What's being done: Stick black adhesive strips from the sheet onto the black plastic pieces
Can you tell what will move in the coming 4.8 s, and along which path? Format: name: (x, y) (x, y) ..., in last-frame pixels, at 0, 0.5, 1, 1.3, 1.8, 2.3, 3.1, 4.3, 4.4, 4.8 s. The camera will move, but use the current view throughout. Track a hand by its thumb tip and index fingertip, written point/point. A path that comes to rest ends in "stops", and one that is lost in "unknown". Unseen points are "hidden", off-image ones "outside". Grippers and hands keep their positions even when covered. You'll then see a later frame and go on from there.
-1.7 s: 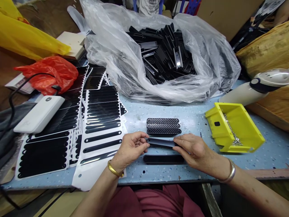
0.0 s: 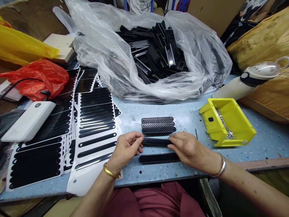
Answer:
left hand: (146, 137)/(145, 139) (146, 138)/(146, 138) (148, 144)/(148, 138) (147, 144)/(147, 138) (147, 144)/(147, 138) (144, 138)/(147, 138) (146, 138)/(147, 137) stops
right hand: (171, 145)/(169, 145) (171, 144)/(169, 144) (171, 143)/(168, 144) (171, 144)/(169, 144) (171, 144)/(168, 144) (170, 145)/(168, 144) (171, 145)/(167, 139) stops

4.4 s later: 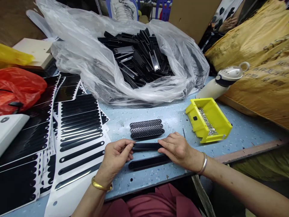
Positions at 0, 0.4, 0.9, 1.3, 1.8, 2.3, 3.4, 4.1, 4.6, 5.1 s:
white sheet of black adhesive strips: (81, 144) (81, 144) (81, 144) (81, 144) (81, 144) (81, 144) (85, 153) (84, 151) (78, 148) (73, 148)
black adhesive strip: (79, 176) (79, 176) (79, 176) (79, 176) (79, 176) (79, 176) (79, 176) (83, 183) (132, 153) (136, 159)
left hand: (135, 144)/(136, 144) (136, 144)/(135, 144) (136, 143)/(135, 143) (135, 144)/(135, 143) (135, 144)/(135, 144) (125, 148)/(128, 142) (49, 202)/(60, 193) (60, 200)/(67, 201) (24, 197)/(30, 187) (115, 158)/(117, 153)
right hand: (160, 149)/(157, 142) (160, 149)/(157, 143) (159, 149)/(157, 142) (160, 150)/(157, 142) (167, 143)/(167, 138) (175, 136)/(170, 135) (107, 184)/(113, 185) (72, 192)/(74, 192) (155, 152)/(153, 147) (164, 163)/(155, 162)

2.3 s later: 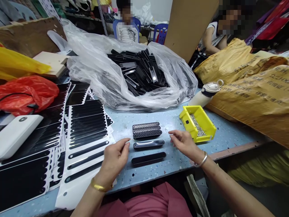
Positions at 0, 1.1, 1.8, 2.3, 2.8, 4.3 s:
white sheet of black adhesive strips: (88, 142) (95, 149) (94, 147) (86, 146) (83, 145) (83, 145)
black adhesive strip: (86, 171) (86, 171) (92, 173) (135, 145) (141, 147) (154, 140)
left hand: (129, 144)/(131, 141) (68, 184)/(74, 180) (78, 182)/(82, 186) (42, 184)/(45, 178) (126, 145)/(126, 144) (135, 143)/(134, 148)
right hand: (170, 135)/(167, 135) (112, 177)/(117, 179) (84, 180)/(85, 181) (155, 142)/(154, 138) (162, 149)/(156, 147) (161, 147)/(159, 145)

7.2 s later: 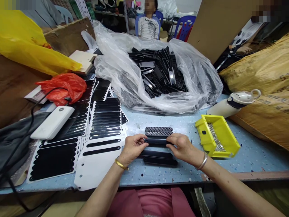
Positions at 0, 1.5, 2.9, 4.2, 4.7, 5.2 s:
left hand: (148, 144)/(148, 139) (149, 143)/(148, 138) (148, 138)/(148, 139) (150, 142)/(149, 138) (149, 138)/(148, 138) (150, 138)/(149, 138)

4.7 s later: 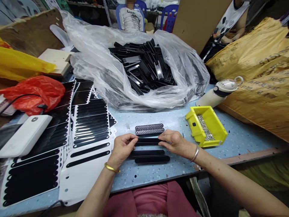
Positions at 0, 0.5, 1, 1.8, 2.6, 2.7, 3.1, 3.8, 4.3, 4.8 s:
black adhesive strip: (148, 140) (148, 140) (148, 140) (159, 140) stops
thin black pick tool: hidden (184, 136) (184, 136) (184, 136) (173, 141) (170, 142) (166, 143) (169, 144) (180, 134) (179, 135)
left hand: (139, 138)/(138, 139) (140, 138)/(139, 138) (139, 138)/(139, 138) (157, 143)/(161, 142) stops
right hand: (159, 143)/(157, 141) (159, 142)/(157, 140) (160, 143)/(156, 140) (187, 143)/(182, 145) (175, 142)/(173, 142) (172, 144)/(169, 140) (168, 144)/(167, 148) (166, 143)/(165, 147) (183, 135)/(179, 135) (181, 136)/(177, 136)

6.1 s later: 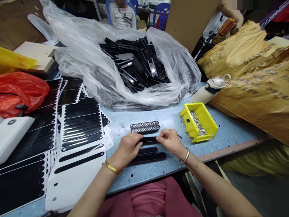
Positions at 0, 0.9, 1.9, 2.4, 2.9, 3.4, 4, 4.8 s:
white sheet of black adhesive strips: (82, 146) (82, 146) (82, 146) (82, 146) (90, 148) (96, 144) (86, 146) (79, 155)
black adhesive strip: (148, 139) (149, 140) (145, 142) (136, 148) (141, 150) stops
black plastic piece: (146, 141) (147, 142) (145, 144) (137, 149) (141, 150) stops
black adhesive strip: (79, 162) (79, 162) (79, 162) (79, 162) (79, 162) (79, 162) (87, 162) (131, 138)
left hand: (141, 141)/(145, 138) (141, 141)/(145, 138) (139, 140)/(131, 146) (38, 187)/(39, 192) (53, 188)/(64, 181) (72, 174)/(77, 173) (70, 175)/(76, 175) (47, 178)/(43, 174)
right hand: (157, 137)/(161, 142) (156, 138)/(163, 141) (154, 140)/(154, 144) (143, 154)/(138, 154) (97, 175)/(98, 183) (91, 171)/(88, 171) (69, 177)/(83, 170) (147, 139)/(148, 138)

